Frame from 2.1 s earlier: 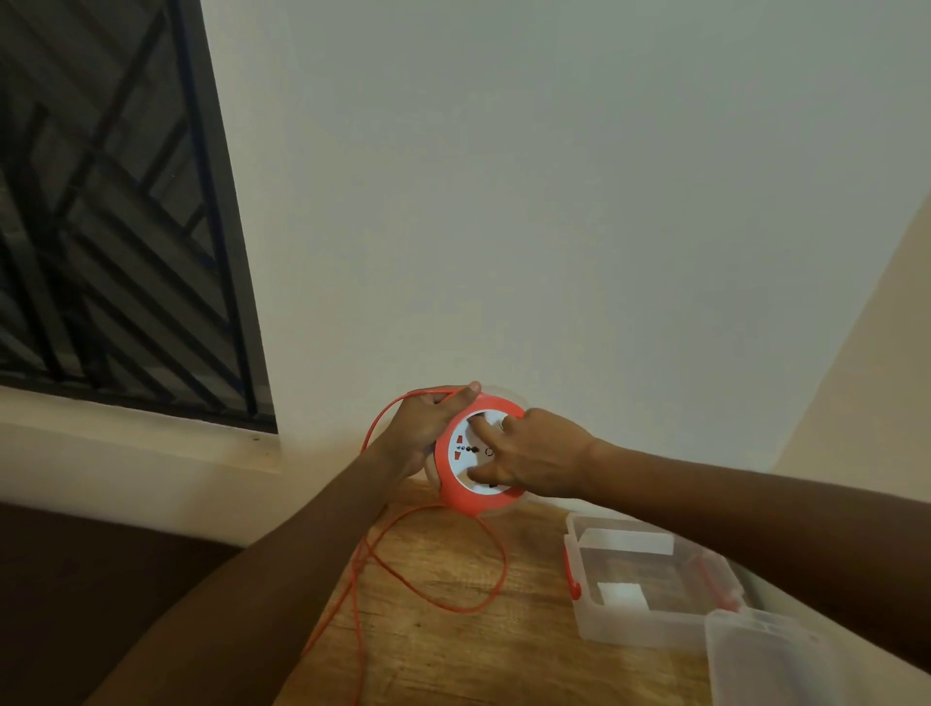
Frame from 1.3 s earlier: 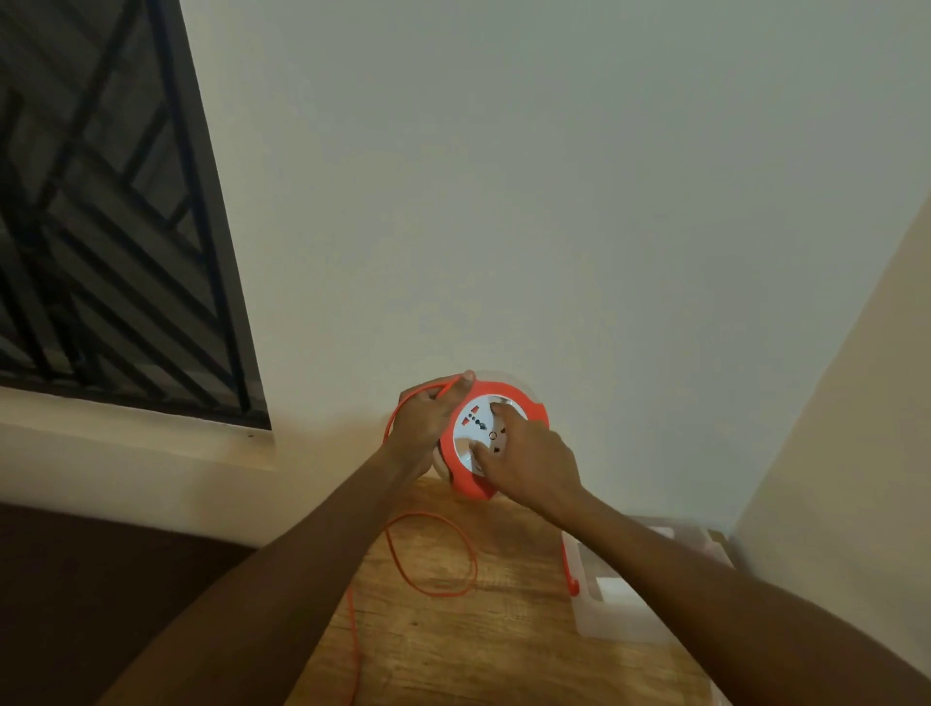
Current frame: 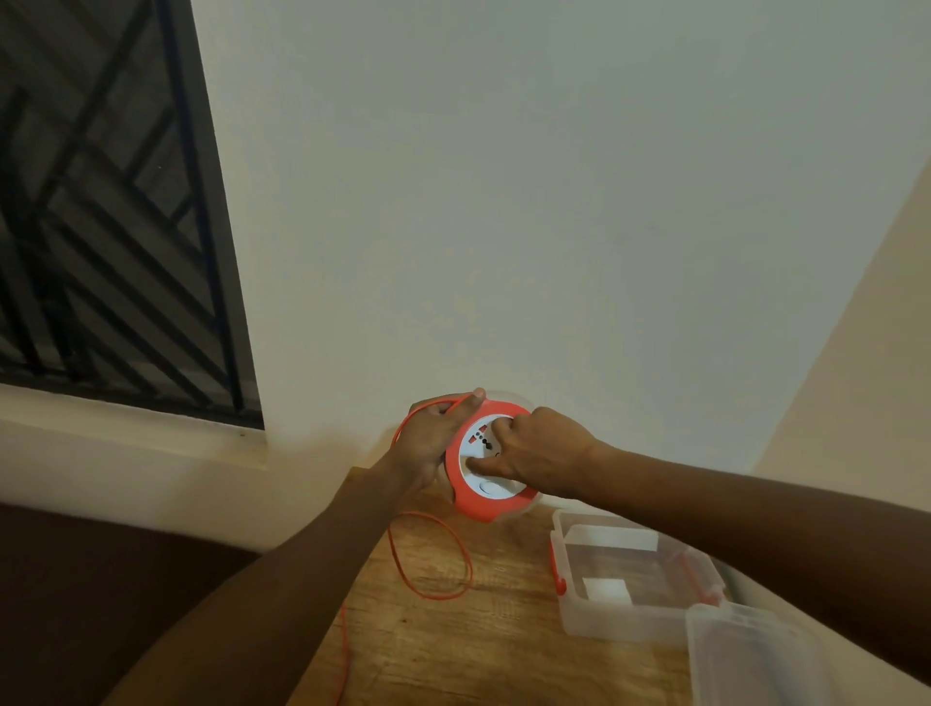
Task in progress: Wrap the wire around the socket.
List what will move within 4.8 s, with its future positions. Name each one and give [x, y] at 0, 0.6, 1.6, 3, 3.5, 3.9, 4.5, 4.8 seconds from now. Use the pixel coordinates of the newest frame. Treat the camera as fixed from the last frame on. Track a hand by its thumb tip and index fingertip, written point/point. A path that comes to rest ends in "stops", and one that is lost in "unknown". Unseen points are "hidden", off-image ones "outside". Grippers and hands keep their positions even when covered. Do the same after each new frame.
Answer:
red and white extension cord reel: [495, 457] [500, 463] [510, 440] [517, 446] [530, 469] [533, 468] [539, 439] [543, 430]
left hand: [477, 393]/[476, 412] [479, 400]/[482, 419] [481, 385]/[482, 395] [492, 393]/[492, 404] [523, 400]/[517, 415] [528, 398]/[520, 407] [514, 375]/[512, 389] [510, 373]/[512, 386]
right hand: [530, 488]/[467, 451] [520, 493]/[479, 458] [500, 475]/[490, 428] [468, 480]/[511, 420] [579, 497]/[527, 485] [580, 518]/[515, 468] [551, 466]/[514, 416] [560, 460]/[514, 407]

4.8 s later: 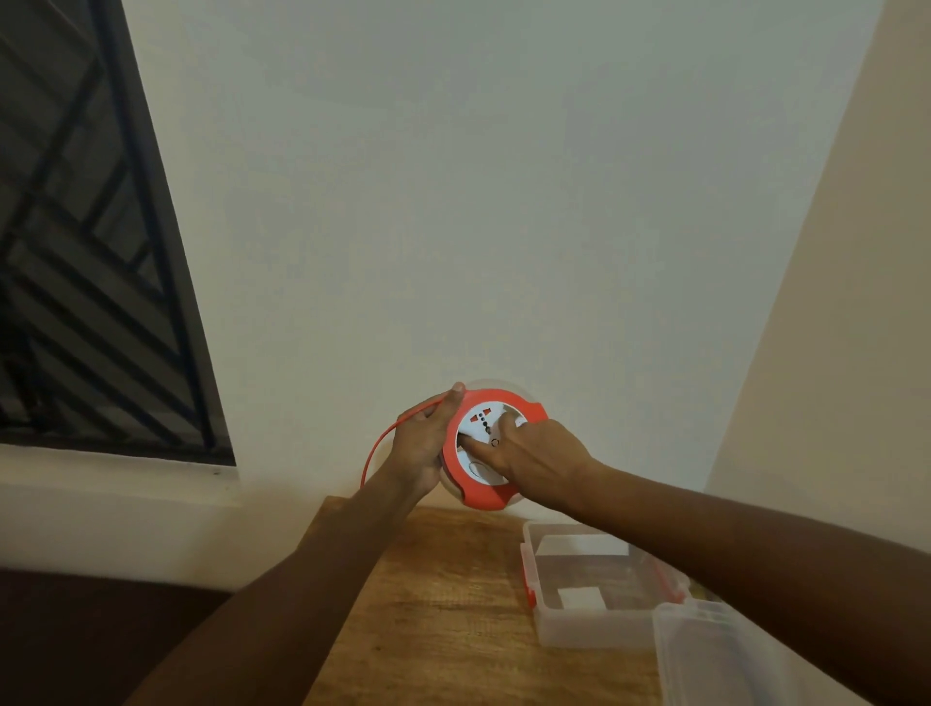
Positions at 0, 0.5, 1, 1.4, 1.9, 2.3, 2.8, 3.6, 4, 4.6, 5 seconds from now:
red and white extension cord reel: [493, 444] [494, 443] [491, 458] [490, 467] [484, 451] [486, 457] [497, 462] [487, 435] [482, 444] [479, 455] [477, 466]
left hand: [458, 391]/[464, 403] [459, 394]/[461, 405] [464, 401]/[469, 413] [468, 404]/[472, 418] [455, 401]/[460, 408] [462, 397]/[466, 409] [480, 400]/[485, 410] [448, 383]/[455, 390] [449, 389]/[455, 400] [449, 399]/[457, 411] [453, 402]/[460, 416]
right hand: [510, 471]/[463, 423] [483, 440]/[507, 433] [522, 487]/[468, 467] [519, 495]/[464, 468] [444, 457]/[496, 428] [523, 498]/[487, 488] [534, 494]/[484, 479] [468, 422]/[498, 396] [514, 485]/[480, 473] [533, 486]/[499, 475] [533, 485]/[485, 474]

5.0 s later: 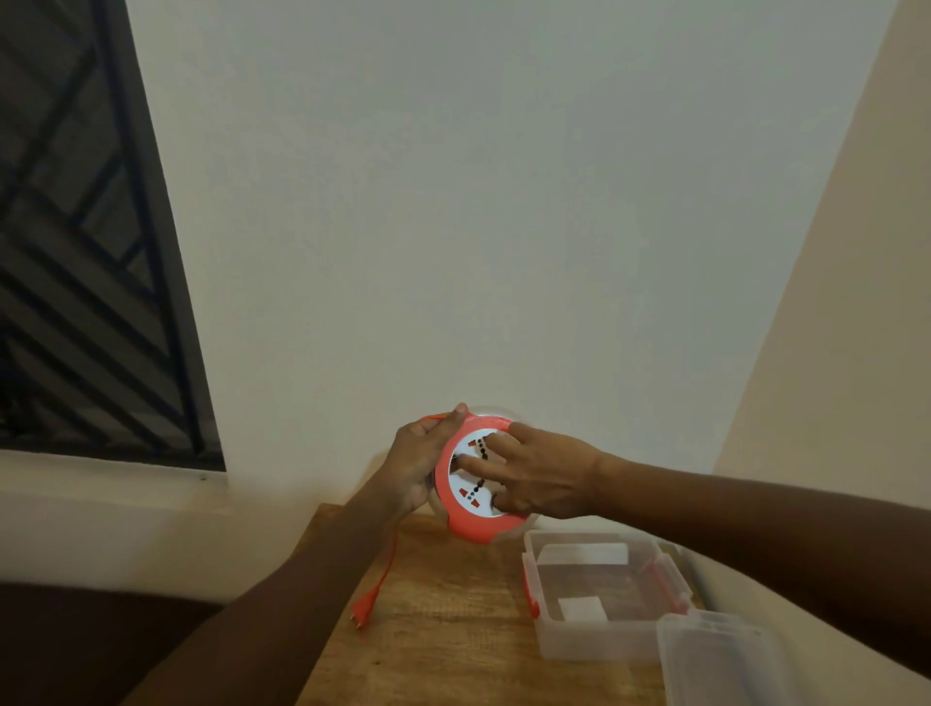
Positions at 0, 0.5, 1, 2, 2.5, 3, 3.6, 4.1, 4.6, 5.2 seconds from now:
red and white extension cord reel: [484, 475] [481, 468] [485, 480] [513, 472] [495, 487] [497, 484] [499, 489] [495, 478] [496, 464] [467, 485]
left hand: [460, 408]/[466, 422] [454, 405]/[459, 420] [462, 413]/[469, 427] [486, 418]/[488, 420] [470, 422]/[470, 430] [468, 417]/[472, 430] [472, 420]/[475, 434] [468, 412]/[467, 422] [463, 409]/[470, 425] [447, 420]/[453, 440]
right hand: [542, 495]/[493, 482] [526, 502]/[488, 478] [541, 499]/[491, 500] [492, 462]/[496, 448] [519, 504]/[489, 453] [555, 510]/[492, 487] [541, 513]/[477, 496] [498, 513]/[464, 462] [469, 478]/[495, 426] [486, 517]/[439, 476]

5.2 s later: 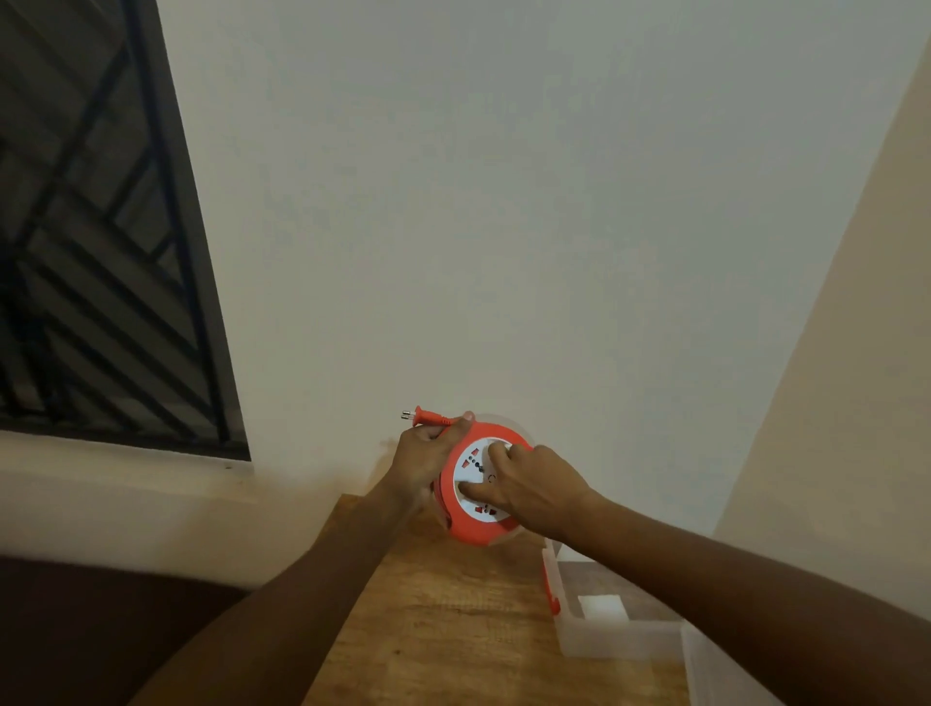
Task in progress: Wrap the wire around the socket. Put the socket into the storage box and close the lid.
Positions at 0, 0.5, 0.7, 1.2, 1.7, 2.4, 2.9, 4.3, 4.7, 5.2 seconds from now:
red and white extension cord reel: [486, 479] [469, 499] [463, 505] [409, 563] [383, 556] stops
clear plastic storage box: [623, 600] [623, 600] [623, 600] [623, 600] [623, 600] [623, 600] [610, 588] [519, 549] [501, 562] [504, 567]
clear plastic lid: [720, 673] [720, 673] [720, 673] [720, 673] [720, 673] [720, 673] [720, 673] [545, 677] outside outside
left hand: [466, 414]/[472, 434] [442, 443]/[445, 464] [430, 457]/[441, 475] [377, 566]/[374, 545] [349, 553]/[348, 536] [442, 563]/[442, 552] [569, 575]/[559, 564] [457, 558]/[452, 545] [434, 567]/[426, 548] [436, 564]/[425, 544]
right hand: [505, 511]/[458, 469] [487, 505]/[506, 452] [483, 513]/[486, 521] [438, 576]/[442, 570] [401, 572]/[420, 563] [475, 633]/[479, 618] outside/[844, 693] [562, 597]/[557, 598] [496, 633]/[488, 632] [515, 681]/[521, 655]

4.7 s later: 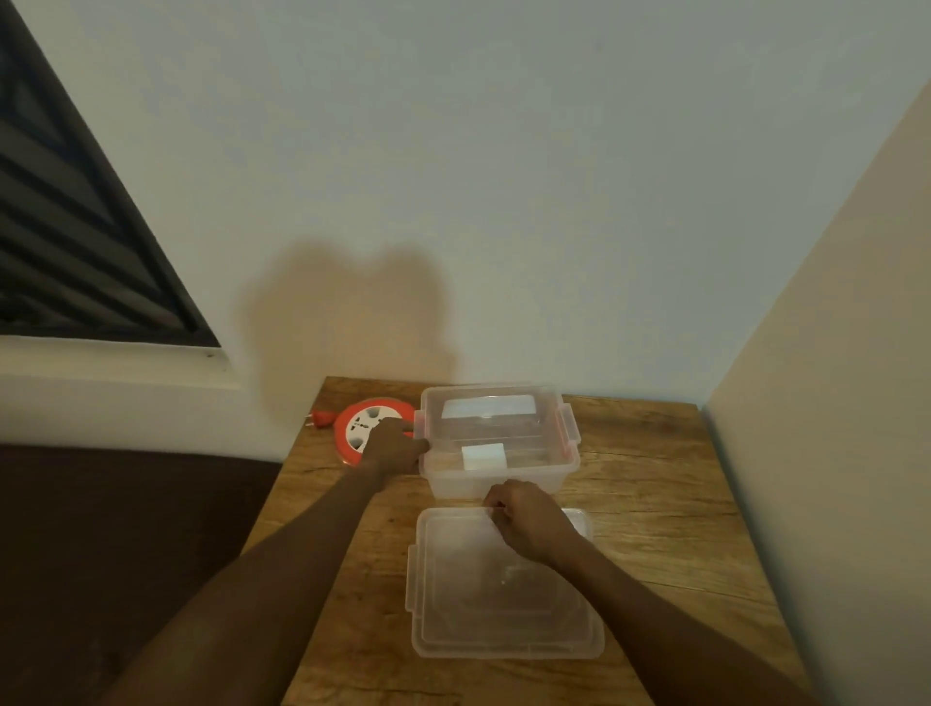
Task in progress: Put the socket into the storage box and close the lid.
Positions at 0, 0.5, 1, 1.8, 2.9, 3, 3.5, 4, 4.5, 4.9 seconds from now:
red and white extension cord reel: [374, 429] [374, 429] [374, 429] [374, 429] [372, 431] [370, 432] [385, 397] [521, 408] [512, 447] [504, 458]
clear plastic storage box: [496, 438] [499, 444] [506, 462] stops
clear plastic lid: [505, 582] [500, 598] [502, 598] [497, 617] [494, 629] stops
left hand: [427, 448]/[418, 429] [429, 445]/[418, 426] [438, 474]/[432, 439] [446, 484]/[435, 447] [358, 445]/[347, 425] [351, 453]/[341, 428] [358, 405]/[322, 365] [482, 410]/[464, 396] [500, 470]/[490, 449] [494, 479]/[480, 449]
right hand: [492, 505]/[484, 504] [511, 543]/[517, 519] [484, 613]/[518, 562] [478, 649]/[511, 589] [376, 433]/[411, 430] [380, 433]/[413, 429] [396, 402]/[415, 392] [539, 415]/[542, 406] [525, 444]/[544, 429] [522, 469]/[541, 440]

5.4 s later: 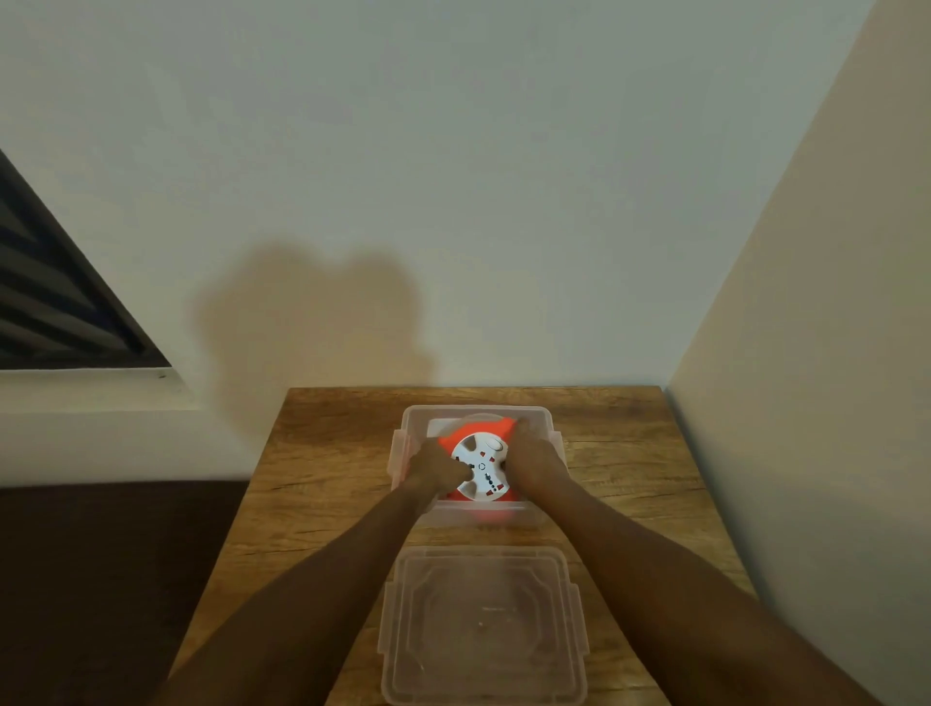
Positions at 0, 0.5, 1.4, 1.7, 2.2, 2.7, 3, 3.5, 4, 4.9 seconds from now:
clear plastic lid: [483, 626] [483, 626] [460, 541] [473, 444] [484, 397] [486, 438] [482, 447] [479, 451] stops
left hand: [470, 478]/[463, 456] [467, 466]/[458, 463] [357, 528]/[368, 522] [370, 434]/[385, 424] [386, 387]/[393, 379] [404, 440]/[388, 426] [396, 456]/[385, 429] [388, 462]/[383, 437] [392, 468]/[402, 451] [419, 439]/[409, 413]
right hand: [507, 455]/[518, 424] [516, 452]/[526, 445] [562, 532]/[557, 530] [569, 430]/[571, 435] [582, 397]/[584, 398] [573, 433]/[577, 416] [564, 451]/[571, 433] [556, 448]/[562, 435] [450, 444]/[455, 405] [527, 425]/[557, 411]

